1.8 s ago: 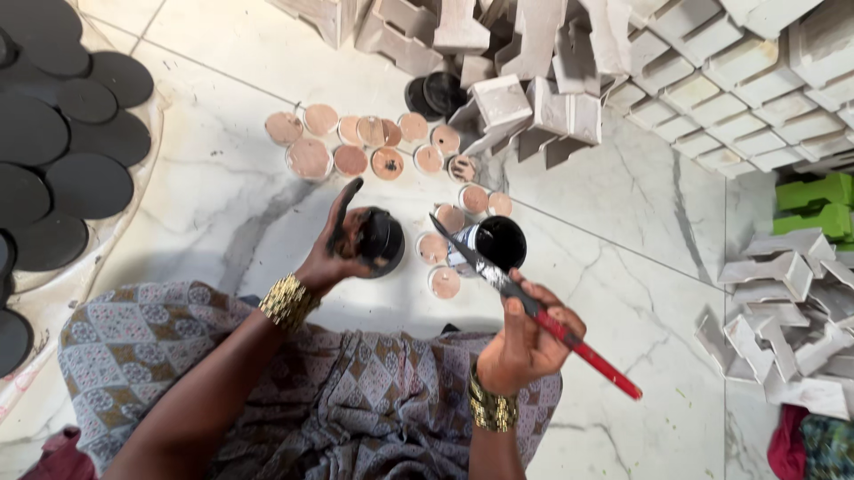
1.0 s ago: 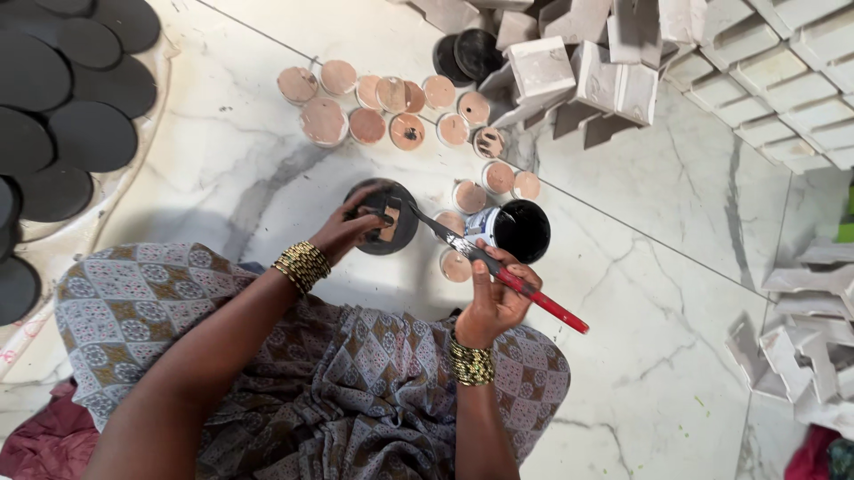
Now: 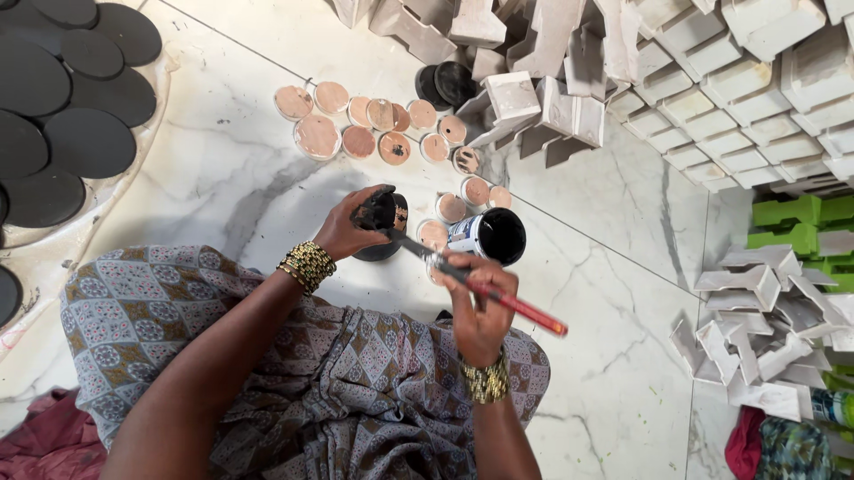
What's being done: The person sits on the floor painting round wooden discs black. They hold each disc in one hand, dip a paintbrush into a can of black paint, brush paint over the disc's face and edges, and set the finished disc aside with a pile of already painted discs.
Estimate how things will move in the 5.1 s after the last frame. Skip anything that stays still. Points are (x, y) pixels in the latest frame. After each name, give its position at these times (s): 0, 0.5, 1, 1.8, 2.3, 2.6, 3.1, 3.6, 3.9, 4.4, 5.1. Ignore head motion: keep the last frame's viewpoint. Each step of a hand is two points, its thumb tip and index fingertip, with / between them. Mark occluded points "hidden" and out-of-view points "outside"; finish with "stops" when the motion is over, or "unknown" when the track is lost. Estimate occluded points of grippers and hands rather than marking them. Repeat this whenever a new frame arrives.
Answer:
red-handled paintbrush: (475, 284) (505, 280) (535, 275) (558, 282) (498, 241) (511, 258) (497, 251) (490, 250) (494, 265) (493, 258) (488, 244)
small wooden disc piece with black paint: (383, 212) (380, 218) (363, 231) (384, 216) (394, 200) (400, 200) (399, 203) (388, 196) stops
left hand: (388, 241)/(385, 184) (385, 246)/(383, 193) (360, 253)/(367, 212) (390, 243)/(388, 192) (401, 229)/(395, 170) (402, 230)/(399, 170) (402, 230)/(400, 173) (401, 220)/(397, 171) (402, 222)/(399, 176) (402, 218)/(396, 172) (401, 227)/(401, 172)
right hand: (448, 278)/(476, 273) (474, 270)/(499, 266) (515, 265)/(542, 264) (568, 284)/(576, 291) (478, 237)/(511, 234) (488, 253)/(519, 252) (475, 246)/(504, 246) (468, 246)/(497, 243) (467, 257)/(498, 259) (464, 249)/(494, 250) (468, 240)/(500, 239)

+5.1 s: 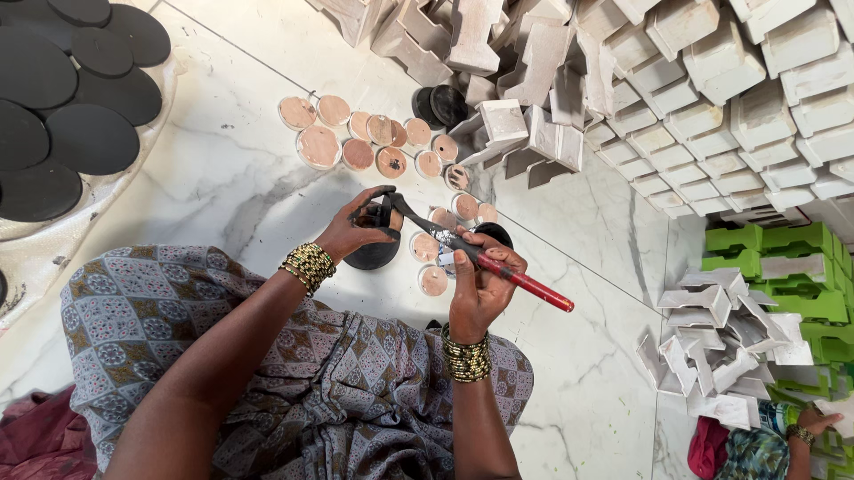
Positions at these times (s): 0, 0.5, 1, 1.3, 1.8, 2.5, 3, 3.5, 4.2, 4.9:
red-handled paintbrush: (479, 257) (480, 278) (540, 285) (530, 289) (521, 302) (508, 253) (480, 250) (474, 260) stops
small wooden disc piece with black paint: (380, 215) (383, 209) (377, 210) (346, 218) (336, 230) (382, 206) (387, 210) (377, 205) (376, 212) (381, 214)
left hand: (392, 240)/(393, 187) (390, 238)/(385, 185) (384, 238)/(376, 184) (348, 243)/(346, 198) (336, 255)/(337, 209) (390, 232)/(381, 178) (390, 237)/(386, 183) (385, 232)/(376, 179) (384, 241)/(377, 186) (381, 242)/(381, 188)
right hand: (460, 252)/(491, 252) (458, 268)/(487, 264) (515, 277)/(548, 281) (514, 282)/(541, 284) (505, 293)/(528, 300) (494, 252)/(526, 252) (462, 252)/(491, 248) (453, 256)/(483, 250) (458, 246)/(486, 245) (450, 256)/(476, 248)

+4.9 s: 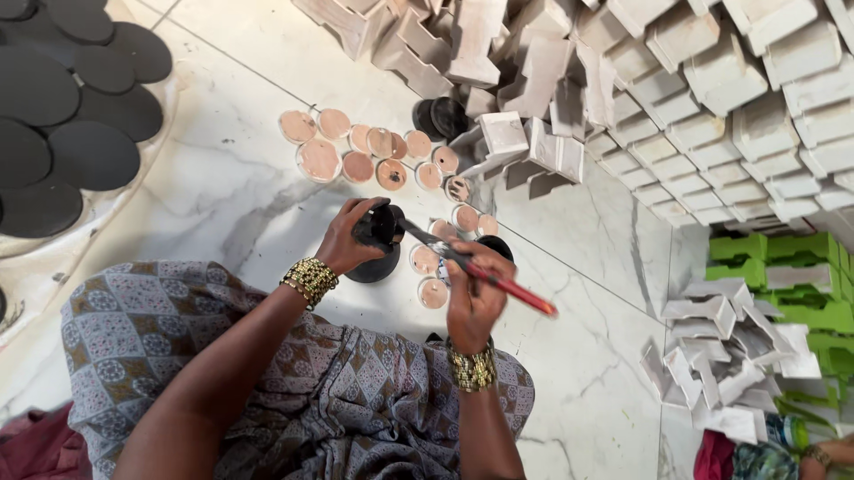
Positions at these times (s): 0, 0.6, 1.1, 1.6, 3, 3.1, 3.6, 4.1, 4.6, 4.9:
red-handled paintbrush: (476, 269) (476, 270) (478, 271) (474, 283) (481, 271) (483, 273) (482, 278) (461, 280) (472, 273) (479, 269)
right hand: (450, 269)/(476, 260) (451, 266)/(480, 261) (450, 266)/(479, 262) (452, 275)/(479, 273) (456, 265)/(483, 264) (456, 267)/(480, 265) (454, 270)/(480, 271) (438, 274)/(459, 271) (445, 264)/(469, 260) (457, 265)/(485, 258)

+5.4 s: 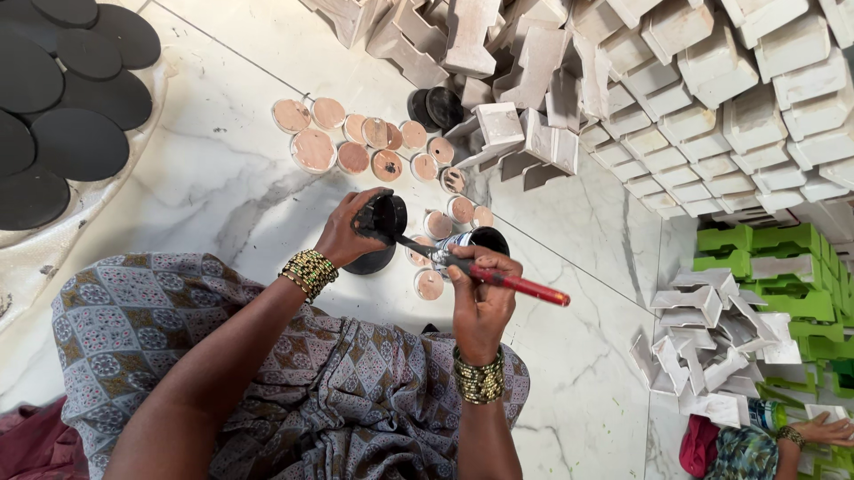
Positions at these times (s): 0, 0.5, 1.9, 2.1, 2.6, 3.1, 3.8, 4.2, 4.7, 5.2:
red-handled paintbrush: (472, 268) (481, 255) (494, 257) (483, 264) (480, 257) (479, 270) (444, 266) (461, 270) (472, 276) (456, 285)
small wooden disc piece with black paint: (384, 216) (388, 221) (388, 216) (387, 216) (388, 215) (380, 207) (369, 202) (361, 196) (366, 217) (369, 217)
left hand: (384, 245)/(384, 192) (386, 248)/(389, 194) (386, 244)/(390, 190) (386, 244)/(391, 191) (386, 242)/(389, 188) (387, 234)/(380, 185) (353, 188)/(362, 190) (346, 186)/(354, 188) (343, 204)/(367, 207) (347, 203)/(363, 208)
right hand: (450, 268)/(478, 258) (459, 249)/(488, 245) (461, 248)/(488, 247) (455, 253)/(485, 251) (451, 252)/(483, 249) (458, 267)/(490, 260) (433, 267)/(459, 266) (444, 262)/(472, 264) (442, 267)/(473, 265) (429, 274)/(461, 273)

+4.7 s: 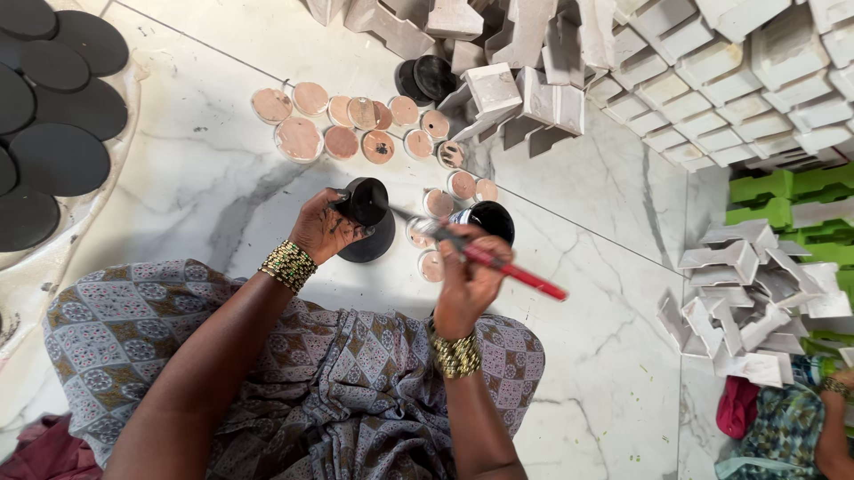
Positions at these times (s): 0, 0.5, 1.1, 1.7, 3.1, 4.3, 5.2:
red-handled paintbrush: (475, 253) (458, 264) (470, 279) (512, 264) (486, 262) (545, 283) (510, 241)
small wooden disc piece with black paint: (364, 201) (368, 201) (367, 197) (373, 196) (382, 205) (352, 224) (392, 199)
left hand: (339, 190)/(364, 191) (344, 189)/(361, 193) (342, 187)/(361, 189) (373, 217)/(379, 181) (384, 236)/(372, 168) (353, 250)/(352, 196) (396, 227)/(387, 172)
right hand: (444, 246)/(475, 241) (430, 255)/(462, 251) (435, 269)/(465, 263) (485, 261)/(521, 259) (464, 257)/(496, 255) (545, 283)/(565, 292) (493, 238)/(534, 233)

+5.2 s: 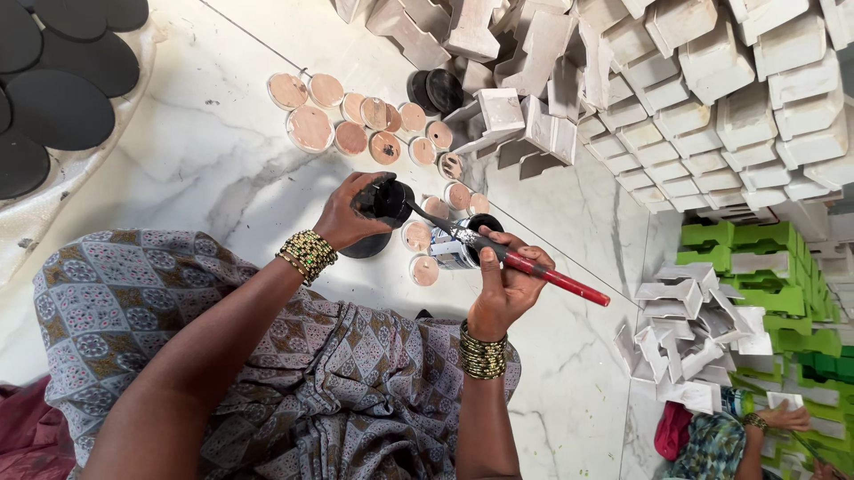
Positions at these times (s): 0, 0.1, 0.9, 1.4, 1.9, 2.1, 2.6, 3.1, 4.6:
red-handled paintbrush: (504, 255) (514, 259) (503, 272) (473, 282) (472, 288) (457, 277) (466, 285) (457, 271) (446, 263)
small wooden disc piece with black paint: (388, 201) (390, 201) (384, 205) (389, 221) (389, 223) (387, 220) stops
left hand: (388, 229)/(387, 174) (389, 228)/(387, 174) (381, 241)/(380, 161) (381, 254)/(388, 171) (378, 258)/(391, 174) (376, 256)/(383, 171) (378, 250)/(378, 166) (378, 252)/(383, 174) (376, 245)/(378, 171)
right hand: (488, 250)/(528, 250) (492, 250)/(530, 252) (477, 266)/(513, 266) (445, 276)/(468, 276) (446, 282)/(470, 281) (430, 273)/(454, 275) (449, 282)/(475, 280) (431, 265)/(456, 265) (417, 254)/(442, 252)

